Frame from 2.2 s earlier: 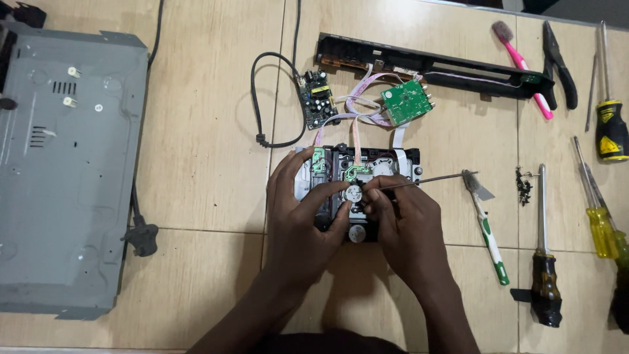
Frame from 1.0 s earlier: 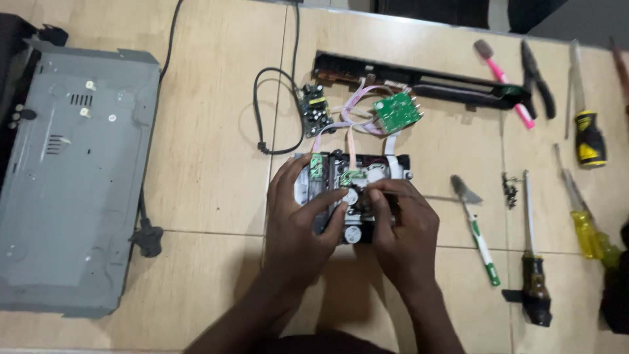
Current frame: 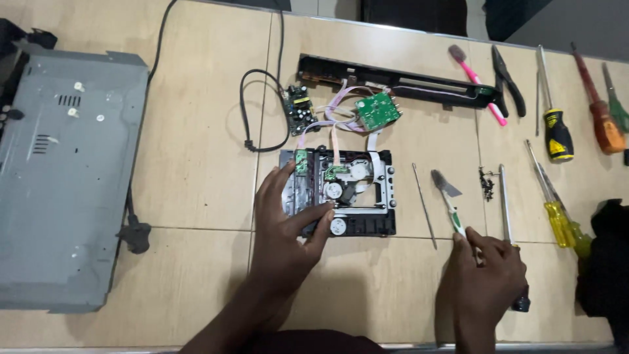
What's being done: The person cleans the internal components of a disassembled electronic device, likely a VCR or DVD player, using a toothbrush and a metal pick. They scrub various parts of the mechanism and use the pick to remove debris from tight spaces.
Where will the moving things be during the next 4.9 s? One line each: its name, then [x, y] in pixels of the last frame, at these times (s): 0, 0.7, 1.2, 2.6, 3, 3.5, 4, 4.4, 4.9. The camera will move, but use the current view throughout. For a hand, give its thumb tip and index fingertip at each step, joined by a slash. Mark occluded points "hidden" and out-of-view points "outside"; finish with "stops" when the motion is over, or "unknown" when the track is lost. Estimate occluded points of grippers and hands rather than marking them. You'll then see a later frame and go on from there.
green and white toothbrush: [456, 220] [382, 199] [414, 194] [382, 184] [389, 180] [384, 185] [383, 181] [392, 176] [394, 175]
left hand: [327, 212]/[333, 207] [331, 202]/[323, 184] [332, 199]/[314, 169] [330, 201]/[324, 177] [334, 196]/[324, 177] stops
right hand: [461, 239]/[469, 229] [403, 218]/[409, 206] [448, 182]/[437, 185] [404, 166]/[410, 170] [414, 161]/[419, 173] [408, 165]/[414, 170] [407, 162]/[411, 168] [417, 156]/[423, 166] [422, 154]/[426, 160]

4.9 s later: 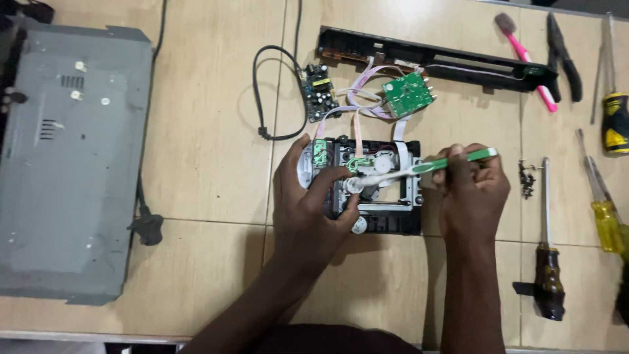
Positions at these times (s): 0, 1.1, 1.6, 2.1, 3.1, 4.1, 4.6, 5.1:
left hand: [351, 194]/[346, 174] [350, 196]/[337, 163] [350, 195]/[341, 164] [349, 196]/[339, 164] [355, 198]/[348, 166] [355, 198]/[347, 167] [354, 194]/[344, 163] [349, 192]/[342, 164]
right hand: [456, 146]/[460, 154] [445, 147]/[446, 152] [451, 144]/[454, 149] [457, 143]/[462, 148] [449, 144]/[453, 146] [450, 142]/[453, 151] [452, 152]/[456, 162] [458, 151]/[461, 164]

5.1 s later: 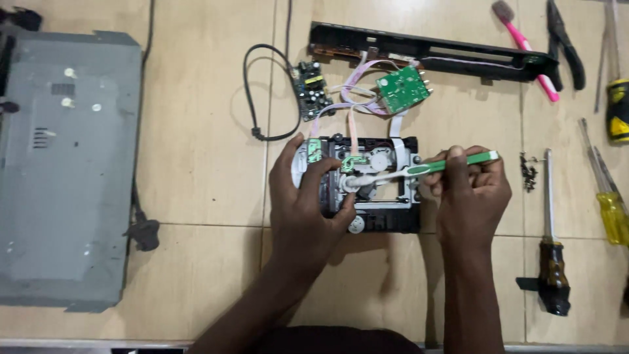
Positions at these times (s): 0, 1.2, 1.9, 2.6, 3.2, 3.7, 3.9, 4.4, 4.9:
green and white toothbrush: [421, 169] [422, 167] [459, 316] [432, 191] [426, 188] [431, 182] [426, 188] [418, 191] [419, 192]
left hand: [345, 192]/[336, 165] [345, 199]/[337, 167] [346, 211]/[341, 198] [358, 198]/[350, 180] [354, 192]/[351, 171] [353, 191]/[351, 172] [353, 194]/[351, 173] stops
right hand: [456, 148]/[460, 161] [457, 146]/[459, 158] [511, 308]/[524, 305] [471, 188]/[475, 192] [458, 178]/[466, 185] [467, 171]/[475, 175] [460, 173]/[466, 180] [452, 181]/[459, 189] [453, 180]/[459, 188]

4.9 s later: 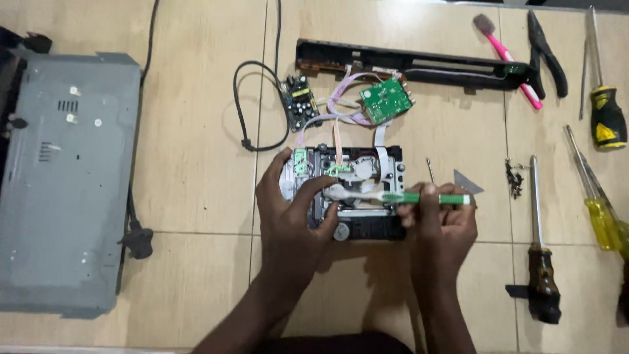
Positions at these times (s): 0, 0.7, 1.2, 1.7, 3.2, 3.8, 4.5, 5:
green and white toothbrush: [397, 198] [428, 214] [483, 215] [463, 203] stops
thin metal pick: [431, 175] [431, 175] [431, 175] [442, 204] [409, 210] [398, 224] [396, 217] [373, 204]
left hand: [330, 203]/[331, 182] [334, 206]/[329, 181] [341, 203]/[350, 200] [345, 228]/[348, 222] [361, 236]/[351, 211] [333, 244]/[345, 212] [346, 233]/[345, 211] [361, 240]/[341, 211]
right hand: [428, 186]/[435, 193] [469, 204]/[483, 208] [491, 235]/[504, 241] [445, 233]/[456, 224] [377, 208]/[377, 205] [367, 212]/[364, 205] [366, 211]/[358, 202] [358, 206]/[351, 201]

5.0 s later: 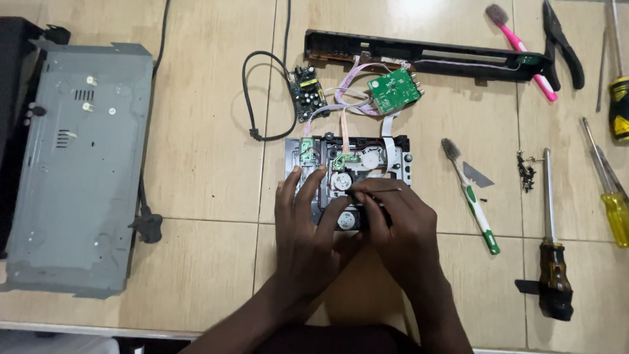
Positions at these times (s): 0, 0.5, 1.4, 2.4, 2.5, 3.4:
thin metal pick: [378, 191] [395, 182] [421, 213] [416, 216] stops
right hand: [364, 193]/[356, 187] [371, 188]/[363, 188] [378, 196]/[381, 191] [379, 194]/[383, 193] [375, 200]/[380, 196] [381, 191]/[386, 190]

